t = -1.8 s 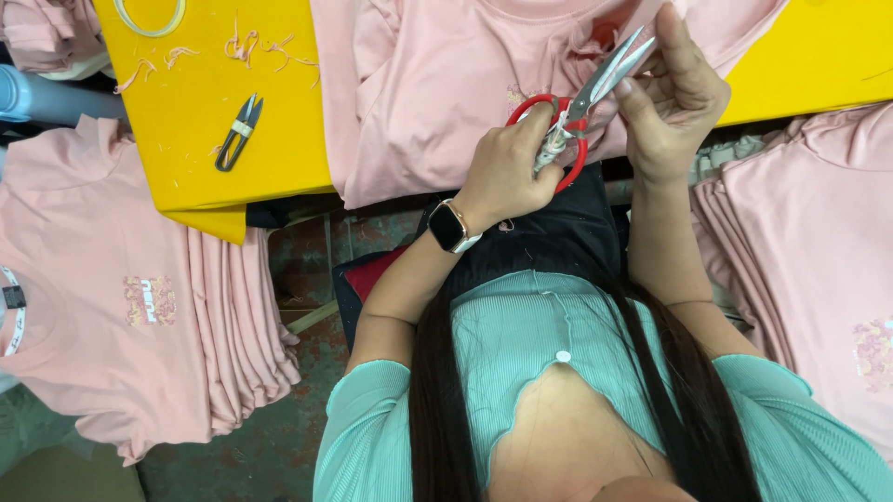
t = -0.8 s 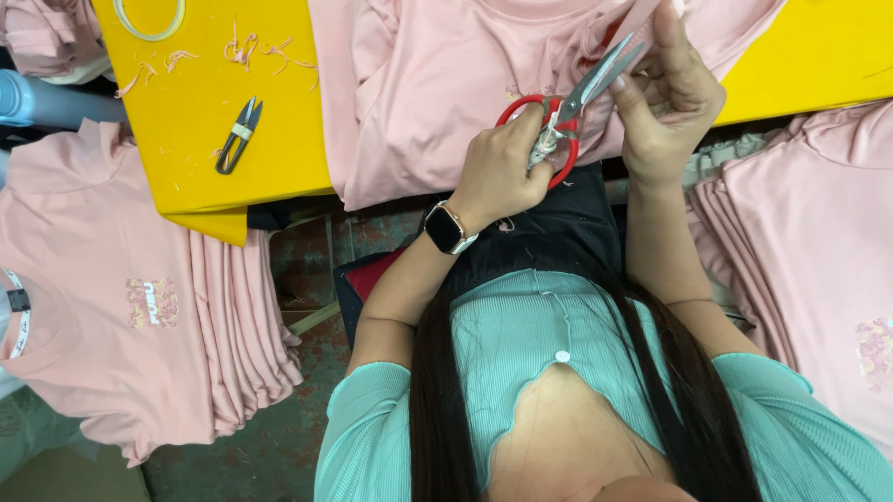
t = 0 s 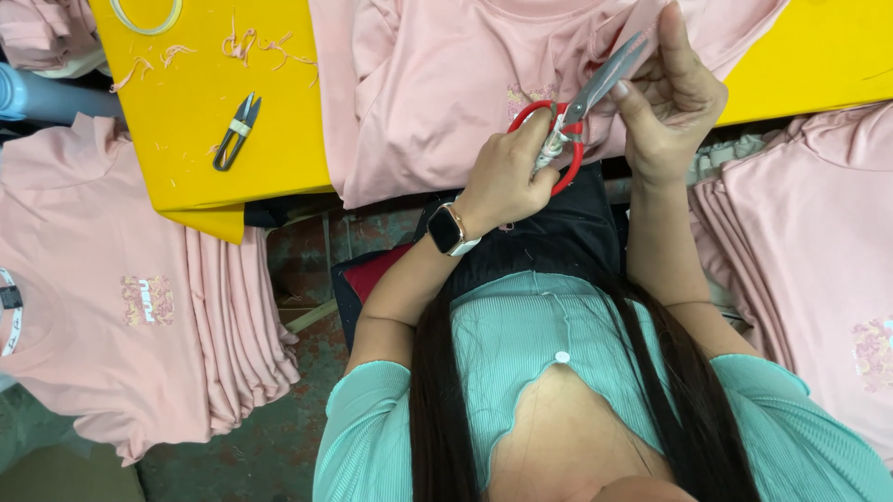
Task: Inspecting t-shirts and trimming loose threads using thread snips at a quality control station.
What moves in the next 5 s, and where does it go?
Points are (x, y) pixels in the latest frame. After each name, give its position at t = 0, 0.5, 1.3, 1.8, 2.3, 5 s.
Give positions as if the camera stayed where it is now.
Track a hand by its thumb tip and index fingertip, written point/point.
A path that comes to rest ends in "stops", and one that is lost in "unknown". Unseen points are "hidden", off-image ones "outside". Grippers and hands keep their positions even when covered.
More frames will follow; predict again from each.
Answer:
red-handled scissors: (572, 117) (563, 112) (522, 113) (235, 56) (230, 89) (230, 89)
pink t-shirt: (481, 84) (482, 84) (483, 70) (504, 57) (523, 45) hidden
left hand: (544, 166)/(551, 122) (546, 157)/(556, 119) (547, 149)/(539, 121) (262, 91)/(244, 65) outside unknown
right hand: (611, 79)/(671, 10) (597, 89)/(672, 10) (676, 51)/outside unknown

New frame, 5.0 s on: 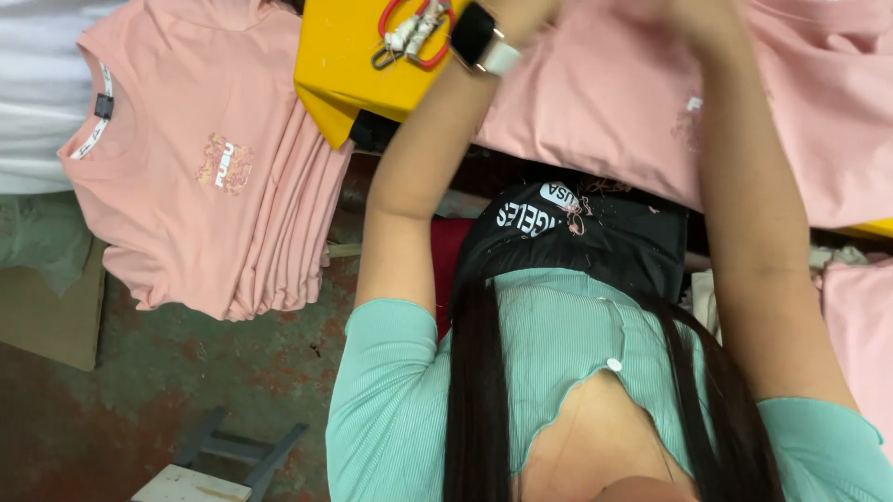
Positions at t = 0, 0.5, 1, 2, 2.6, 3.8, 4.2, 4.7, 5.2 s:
red-handled scissors: (426, 17) (426, 17) (426, 17) (426, 17) (426, 17) (426, 17) (426, 17) (468, 8) (622, 137)
pink t-shirt: hidden (726, 127) (708, 145) (737, 129) (731, 139) (775, 136) (722, 107) (777, 126) (783, 126)

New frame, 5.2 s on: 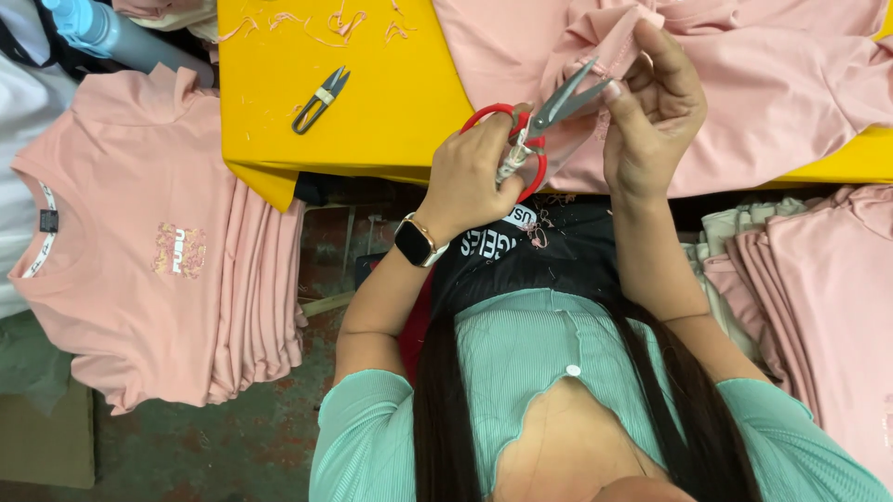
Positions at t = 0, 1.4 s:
left hand: (521, 166)/(516, 127) (526, 174)/(536, 134)

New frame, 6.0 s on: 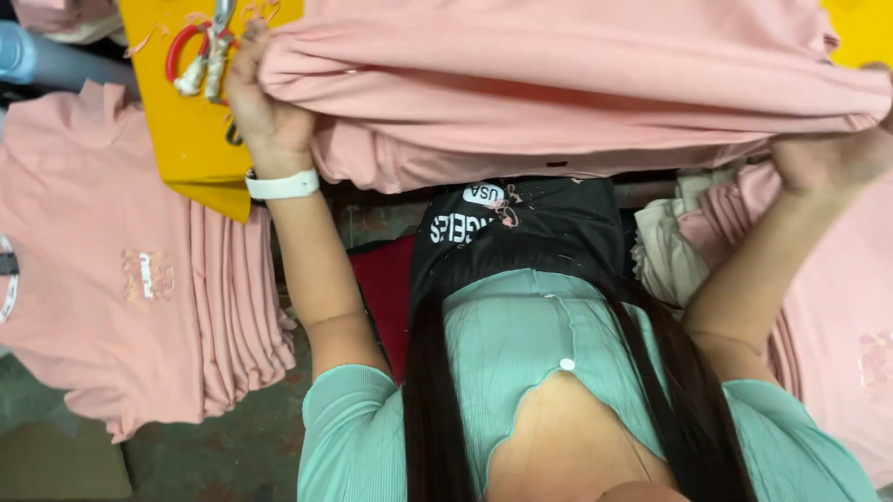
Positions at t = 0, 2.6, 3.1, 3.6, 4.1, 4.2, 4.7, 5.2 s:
red-handled scissors: (214, 38) (214, 38) (214, 38) (236, 85) (261, 50) (351, 59) (549, 119) (569, 116)
pink t-shirt: (558, 84) (566, 77) (536, 76) (554, 86) (561, 92) (564, 91) (572, 82) (572, 85)
left hand: (265, 40)/(257, 24) (263, 87)/(231, 50) (186, 48)/(147, 20) (123, 119)/(86, 114) (243, 35)/(239, 35) (350, 53)/(372, 50) (525, 162)/(536, 109) (540, 165)/(560, 93)

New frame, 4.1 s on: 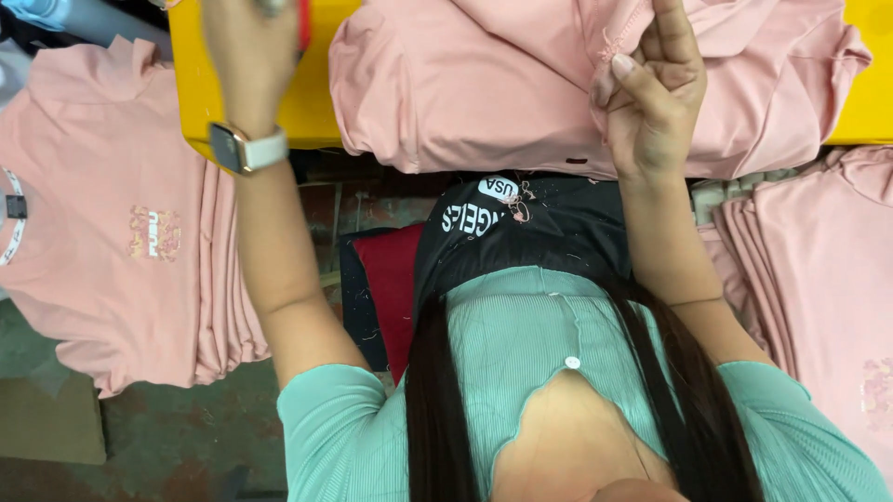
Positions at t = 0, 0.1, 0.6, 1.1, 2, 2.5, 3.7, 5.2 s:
red-handled scissors: (290, 14) (378, 29) (565, 110) (584, 110) (562, 86) (577, 36) (538, 104) (548, 105)
pink t-shirt: (579, 84) (582, 83) (591, 77) (591, 78) (596, 81) (609, 77) (599, 72) (595, 74)
left hand: outside (378, 24)/(399, 22) (537, 150)/(554, 97) (551, 155)/(578, 84) (564, 125)/(573, 95) (612, 60)/(603, 9) (498, 135)/(526, 76) (507, 134)/(532, 79)
right hand: (615, 61)/outside (622, 62)/outside (658, 75)/outside (656, 72)/(732, 1) (645, 70)/(721, 8) (633, 68)/(704, 2) (645, 59)/outside (653, 55)/(729, 2)

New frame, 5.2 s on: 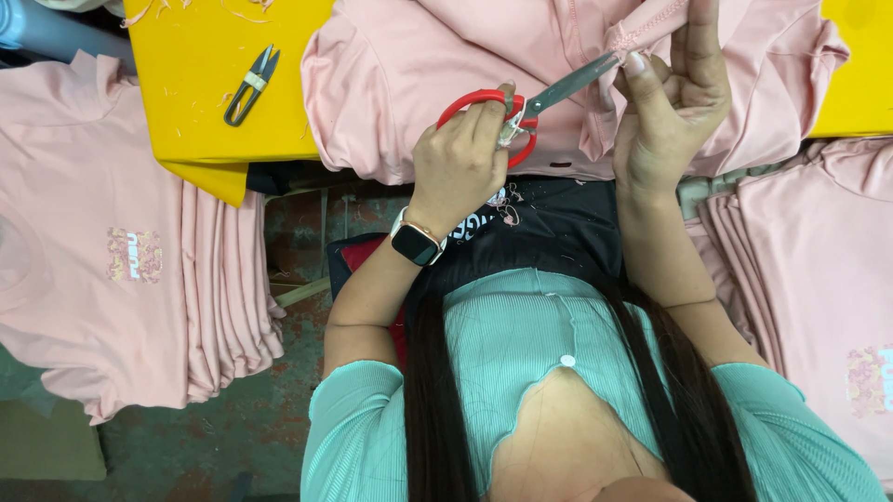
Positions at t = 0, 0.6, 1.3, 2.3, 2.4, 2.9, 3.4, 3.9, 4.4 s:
red-handled scissors: (526, 110) (527, 79) (579, 56) (508, 91) (499, 89) (522, 118) (532, 122) (540, 127) (551, 130)
left hand: (486, 141)/(507, 86) (546, 109)/(540, 86) (594, 86)/(589, 45) (453, 116)/(477, 86) (458, 123)/(474, 95) (495, 152)/(504, 117) (505, 158)/(521, 133) (509, 169)/(524, 132) (522, 171)/(538, 135)
right hand: (630, 56)/(706, 1) (612, 67)/(684, 6) (593, 75)/(647, 9) (590, 78)/(654, 10) (588, 77)/(655, 7) (602, 80)/(668, 2) (606, 72)/outside (601, 87)/(673, 16) (604, 89)/(668, 24)

